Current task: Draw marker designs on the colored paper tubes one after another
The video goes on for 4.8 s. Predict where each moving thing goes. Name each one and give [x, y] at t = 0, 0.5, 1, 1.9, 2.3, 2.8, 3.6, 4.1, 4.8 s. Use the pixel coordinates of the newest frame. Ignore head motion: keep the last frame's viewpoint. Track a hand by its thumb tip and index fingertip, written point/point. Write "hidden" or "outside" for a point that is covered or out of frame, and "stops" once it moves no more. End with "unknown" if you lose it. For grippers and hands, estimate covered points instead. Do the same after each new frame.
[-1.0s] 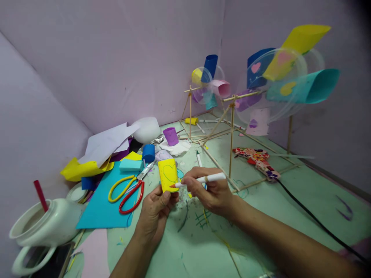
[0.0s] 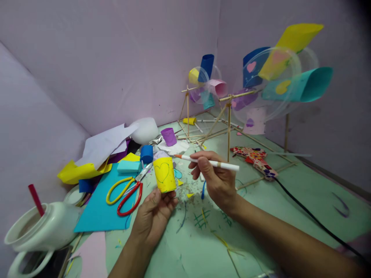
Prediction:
yellow paper tube with heart drawing: [165, 175] [165, 175] [165, 176] [172, 180] [172, 179] [171, 180] [171, 179] [175, 182] [180, 186]
white marker with orange tip: [208, 162] [200, 175] [211, 163] [202, 172] [204, 168] [206, 164] [215, 159] [196, 161] [192, 168]
left hand: [162, 188]/[165, 182] [164, 187]/[165, 179] [165, 188]/[165, 180] [175, 193]/[169, 179] [173, 192]/[170, 179] [172, 191]/[173, 179] [168, 190]/[170, 181] [170, 193]/[175, 186] [183, 199]/[175, 185]
right hand: [198, 161]/[191, 162] [190, 173]/[183, 179] [204, 159]/[193, 163] [190, 171]/[184, 172] [194, 165]/[188, 168] [198, 159]/[191, 165] [208, 154]/[198, 158] [187, 162]/[182, 158] [183, 167]/[180, 163]

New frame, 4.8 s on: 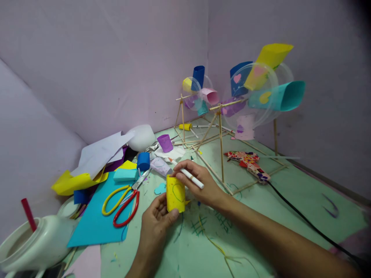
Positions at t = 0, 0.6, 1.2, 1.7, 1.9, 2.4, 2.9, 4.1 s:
yellow paper tube with heart drawing: [176, 193] [163, 184] [160, 183] [160, 182] [161, 183] [161, 184] [161, 184] [167, 188]
white marker with orange tip: [187, 175] [196, 170] [189, 182] [192, 180] [199, 173] [197, 176] [202, 173] [208, 170]
left hand: [179, 207]/[172, 192] [164, 196]/[165, 189] [161, 195]/[162, 187] [160, 196]/[161, 188] [160, 196]/[162, 189] [163, 195]/[163, 187] [163, 196]/[163, 186] [172, 200]/[167, 186]
right hand: [178, 174]/[175, 170] [187, 168]/[183, 177] [179, 184]/[176, 189] [182, 181]/[178, 187] [188, 173]/[183, 179] [186, 176]/[181, 181] [190, 173]/[183, 177] [194, 171]/[186, 172]

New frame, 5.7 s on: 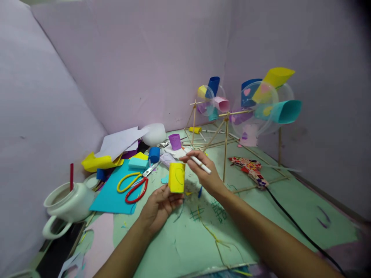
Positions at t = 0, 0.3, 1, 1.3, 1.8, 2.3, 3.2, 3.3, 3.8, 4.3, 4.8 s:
yellow paper tube with heart drawing: [177, 178] [169, 175] [170, 178] [172, 180] [175, 182] [176, 183] [176, 182] [176, 181] [175, 180] [182, 169] [180, 155]
white marker with orange tip: [198, 161] [197, 159] [190, 165] [188, 167] [188, 167] [187, 167] [188, 166] [188, 166] [187, 167] [193, 161] [185, 148]
left hand: [172, 187]/[177, 184] [164, 183]/[171, 180] [174, 190]/[166, 179] [174, 192]/[168, 180] [176, 195]/[171, 182] [177, 195]/[172, 183] [177, 195]/[172, 184] [177, 195]/[172, 184] [176, 192]/[172, 183] [173, 188]/[168, 182] [169, 188]/[169, 184]
right hand: [189, 162]/[188, 157] [187, 163]/[190, 154] [179, 172]/[183, 160] [177, 175]/[182, 161] [176, 178]/[181, 162] [176, 178]/[181, 162] [178, 176]/[182, 162] [178, 175]/[182, 161] [177, 179]/[181, 162] [181, 171]/[188, 155] [178, 154]/[182, 143]

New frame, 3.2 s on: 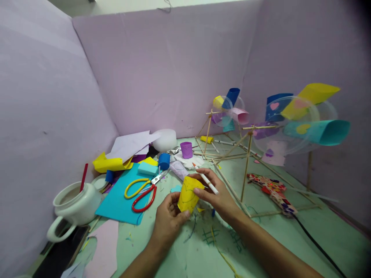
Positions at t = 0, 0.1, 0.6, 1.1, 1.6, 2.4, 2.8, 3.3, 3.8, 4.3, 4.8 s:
yellow paper tube with heart drawing: [190, 195] [190, 194] [189, 193] [197, 181] [193, 164] [204, 162] stops
white marker with orange tip: [206, 179] [206, 179] [204, 180] [210, 173] [198, 157] [217, 149] [203, 151] [171, 142] [161, 145] [179, 162] [178, 181]
dark blue paper tube: [164, 161] [164, 161] [164, 161] [164, 161] [164, 161] [164, 161] [164, 161] [164, 161] [161, 159] [166, 186] [154, 177]
left hand: [191, 211]/[184, 196] [191, 211]/[184, 196] [191, 208]/[185, 195] [187, 202]/[179, 193] [182, 201]/[180, 196] [179, 200]/[177, 196] [180, 199]/[177, 195] [179, 201]/[178, 196] [171, 194]/[171, 192] [167, 191]/[166, 178] [153, 181]/[156, 178]
right hand: [194, 189]/[198, 173] [194, 189]/[198, 173] [193, 192]/[197, 173] [197, 184]/[204, 166] [190, 163]/[194, 152] [211, 155]/[210, 145] [198, 155]/[198, 147] [166, 151]/[166, 146] [162, 151]/[158, 150] [169, 171]/[174, 167] [182, 194]/[175, 189]

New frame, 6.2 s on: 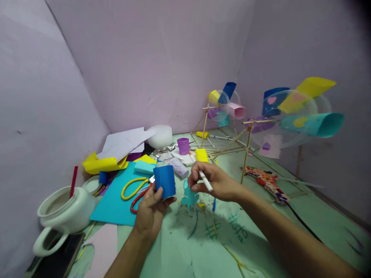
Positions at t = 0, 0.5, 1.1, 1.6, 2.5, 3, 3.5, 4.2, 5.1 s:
white marker with orange tip: [203, 177] [213, 174] [211, 174] [209, 176] [208, 181] [206, 182] [204, 187] [230, 184] [215, 198]
dark blue paper tube: [165, 181] [190, 196] [192, 199] [194, 201] [193, 206] [194, 208] [190, 210] [187, 207] [190, 209]
teal paper cutout: [190, 196] [199, 195] [202, 200] [203, 202] [201, 206] [201, 208] [200, 213] [195, 206] [194, 208]
left hand: [164, 186]/[163, 180] [189, 198]/[191, 188] [193, 200]/[193, 189] [195, 204]/[195, 191] [201, 210]/[196, 196] [202, 211]/[196, 197] [195, 206]/[193, 201] [195, 199]/[189, 198] [196, 201]/[195, 204]
right hand: [190, 189]/[195, 182] [198, 187]/[203, 182] [198, 190]/[200, 185] [200, 193]/[200, 186] [198, 199]/[200, 192] [198, 201]/[201, 193] [196, 204]/[200, 198] [231, 178]/[214, 180] [199, 201]/[197, 203]

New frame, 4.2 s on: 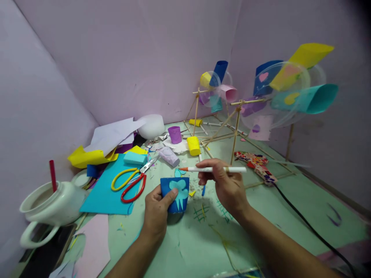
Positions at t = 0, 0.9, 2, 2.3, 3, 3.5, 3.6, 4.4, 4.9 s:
white marker with orange tip: [213, 169] [198, 185] [198, 179] [200, 177] [202, 177] [202, 176] [203, 174] [206, 172] [204, 176]
left hand: [180, 187]/[177, 186] [182, 188]/[181, 191] [182, 190]/[182, 190] [181, 189]/[180, 192] [180, 187]/[179, 185] [181, 186]/[178, 186] [180, 186]/[178, 185] [178, 185]/[176, 186] [176, 184]/[173, 183]
right hand: [212, 163]/[198, 167] [183, 188]/[180, 191] [183, 181]/[180, 184] [184, 180]/[182, 182] [187, 179]/[184, 181] [188, 177]/[186, 179] [189, 176]/[187, 179] [191, 173]/[189, 176] [190, 176]/[187, 179]

